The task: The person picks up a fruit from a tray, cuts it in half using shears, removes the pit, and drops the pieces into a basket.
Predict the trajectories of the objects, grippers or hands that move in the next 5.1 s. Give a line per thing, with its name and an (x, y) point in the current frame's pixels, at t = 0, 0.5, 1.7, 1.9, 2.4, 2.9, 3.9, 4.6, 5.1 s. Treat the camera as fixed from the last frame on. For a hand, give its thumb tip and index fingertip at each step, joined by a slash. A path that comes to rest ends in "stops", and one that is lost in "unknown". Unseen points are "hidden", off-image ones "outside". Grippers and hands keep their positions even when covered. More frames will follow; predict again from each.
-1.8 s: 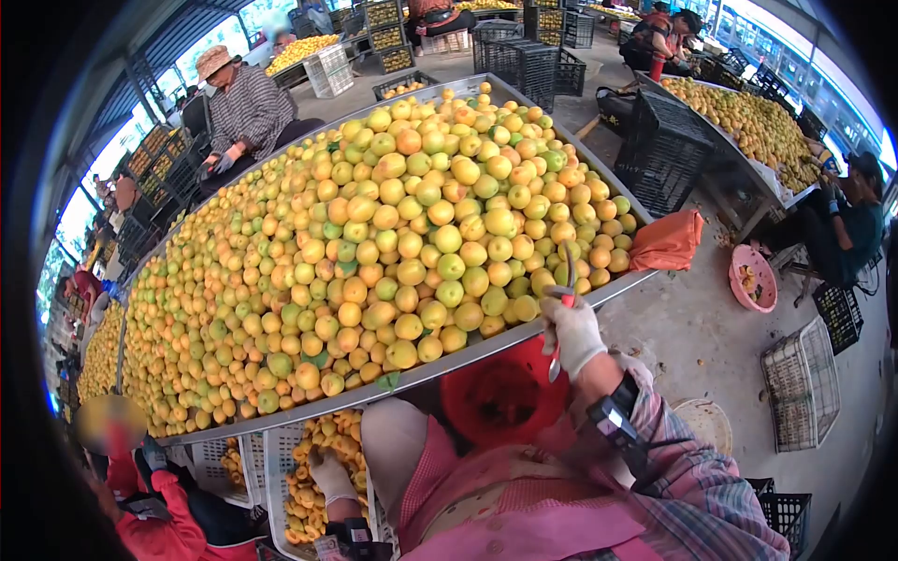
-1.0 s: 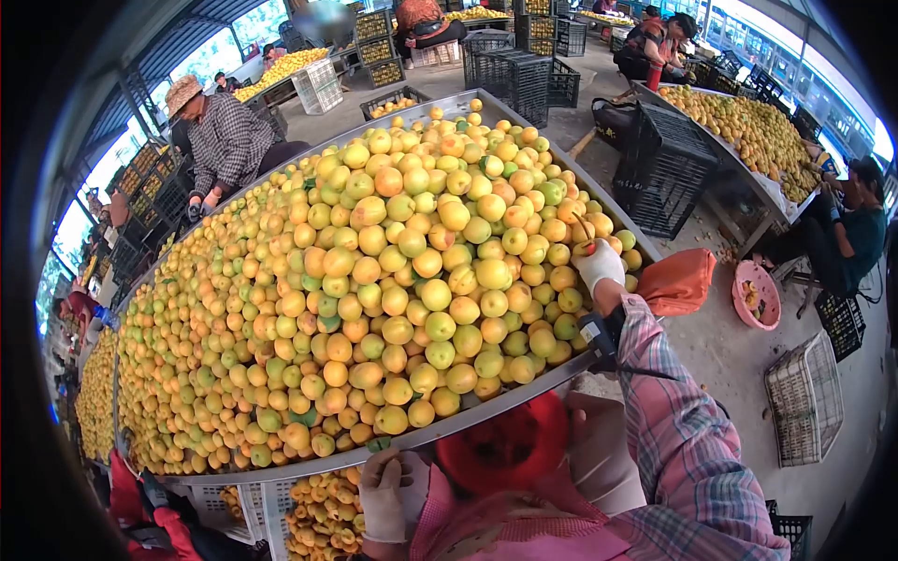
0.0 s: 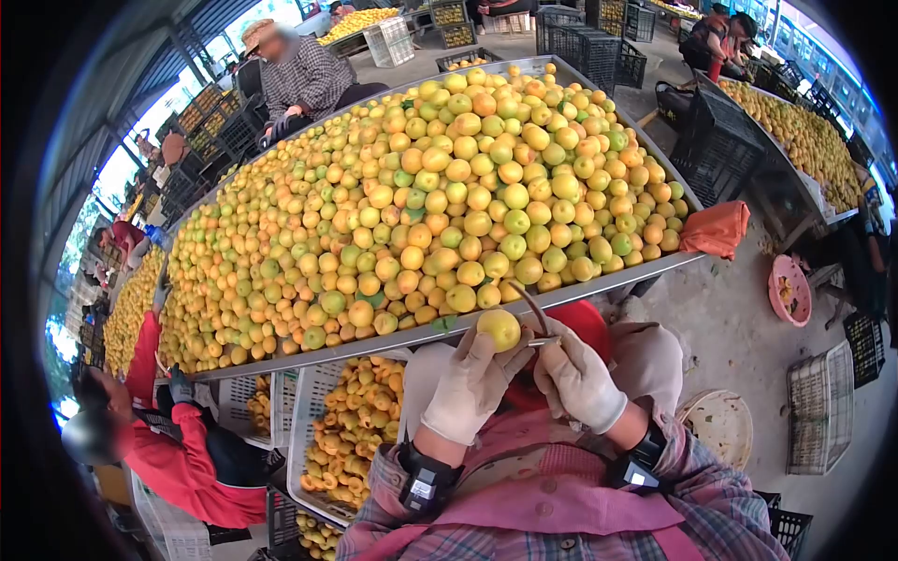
red-handled curved pitting knife: (543, 334) (529, 337) (528, 339) (532, 342) (535, 342) (537, 346) (541, 355) (524, 350) (524, 354)
yellow-green apricot: (498, 331) (507, 327) (503, 330) (505, 329) (509, 327) (509, 334) (512, 343) (497, 335) (488, 340)
left hand: (484, 337)/(506, 313) (500, 336)/(508, 313) (514, 340)/(502, 317) (520, 341)/(507, 319) (523, 338)/(506, 308) (529, 352)/(505, 314) (533, 363)/(501, 310) (520, 354)/(498, 322) (508, 350)/(489, 319)
right hand: (545, 347)/(528, 326) (531, 357)/(533, 312) (523, 356)/(521, 307) (523, 357)/(523, 306) (528, 358)/(530, 304) (527, 362)/(527, 309) (530, 376)/(523, 321) (522, 365)/(519, 318) (516, 371)/(517, 317)

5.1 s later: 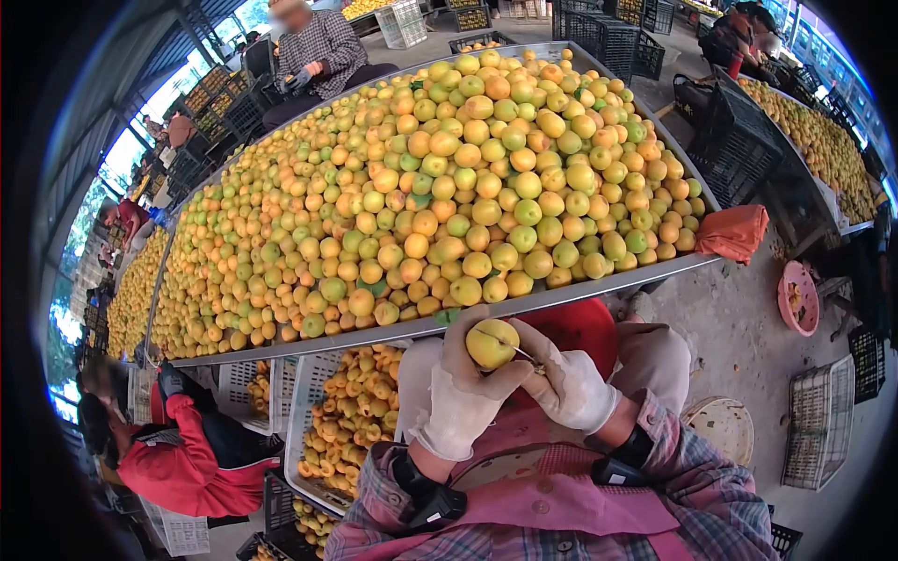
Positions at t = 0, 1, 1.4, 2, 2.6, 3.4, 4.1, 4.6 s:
red-handled curved pitting knife: (530, 360) (535, 395) (541, 381) (549, 379) (543, 373) (530, 394) (528, 402) (539, 377)
yellow-green apricot: (492, 344) (515, 390) (518, 371) (523, 365) (521, 356) (517, 388) (515, 398) (507, 375)
left hand: (513, 357)/(494, 322) (542, 401)/(514, 369) (536, 386)/(522, 357) (540, 392)/(522, 340) (536, 380)/(511, 342) (544, 399)/(516, 370) (533, 404)/(517, 386) (501, 390)/(497, 356)
right hand: (520, 378)/(524, 320) (524, 427)/(497, 371) (524, 411)/(504, 349) (529, 408)/(521, 329) (518, 393)/(514, 325) (523, 425)/(497, 361) (519, 432)/(499, 380) (529, 403)/(506, 341)

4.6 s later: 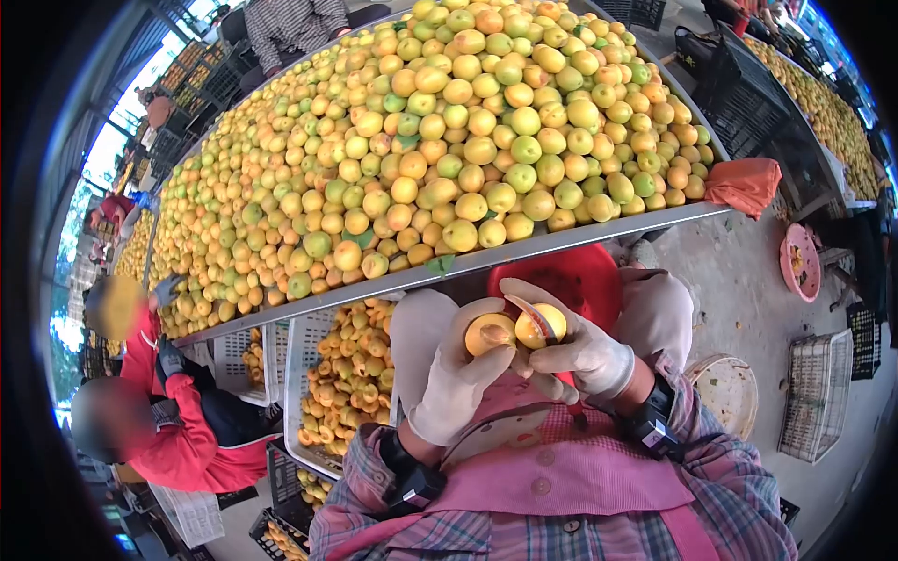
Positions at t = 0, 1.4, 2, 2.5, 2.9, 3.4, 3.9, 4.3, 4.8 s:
red-handled curved pitting knife: (547, 332) (649, 268) (623, 322) (623, 261) (628, 254) (633, 258) (625, 263) (587, 276) (584, 278)
yellow-green apricot: (511, 331) (508, 321) (526, 325) (540, 337) (552, 338) (566, 343) (568, 347) (542, 295) (497, 305)
left hand: (504, 349)/(498, 308) (536, 338)/(524, 306) (561, 337)/(539, 311) (574, 351)/(554, 324) (580, 362)/(569, 325) (587, 354)/(579, 318) (588, 354)/(585, 329) (556, 294)/(546, 283) (503, 306)/(496, 287)
right hand: (537, 364)/(508, 291) (617, 243)/(613, 293) (562, 296)/(576, 321) (594, 255)/(598, 298) (623, 226)/(620, 279) (636, 224)/(634, 274) (634, 224)/(636, 266) (567, 276)/(555, 279) (573, 303)/(549, 279)

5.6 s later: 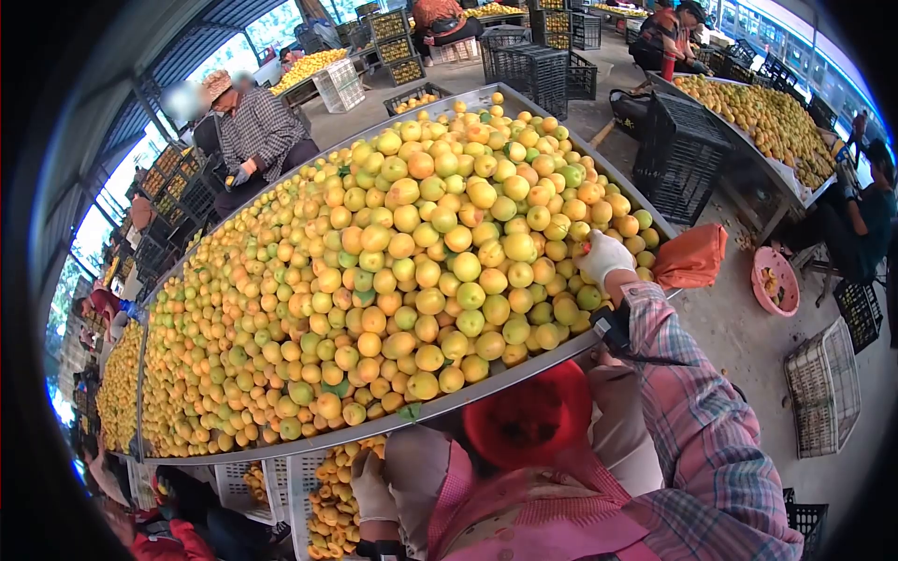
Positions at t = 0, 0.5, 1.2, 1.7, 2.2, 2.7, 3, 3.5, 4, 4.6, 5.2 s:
red-handled curved pitting knife: (585, 247) (591, 247) (592, 243) (593, 262) (489, 424) (488, 462) (470, 479) (475, 479) (482, 485) (493, 482) (493, 473)
orange-yellow apricot: hidden hidden (581, 234) (564, 260) (441, 428) (412, 458) (425, 461) (433, 471) (443, 478) (460, 473) (456, 466)
left hand: (380, 465)/(373, 450) (407, 446)/(405, 437) (426, 443)/(425, 436) (426, 431)/(429, 420) (438, 455)/(415, 404) (400, 481)/(414, 425) (431, 484)/(432, 432) (438, 488)/(441, 442) (442, 509)/(449, 448) (481, 494)/(454, 445) (483, 489)/(458, 442)
right hand: (579, 260)/(592, 243) (581, 260)/(595, 244) (578, 262)/(593, 237) (566, 264)/(572, 249) (457, 439)/(445, 405) (479, 480)/(452, 431) (471, 493)/(449, 441) (472, 494)/(466, 436) (478, 500)/(478, 437) (485, 497)/(481, 434) (480, 490)/(476, 429)

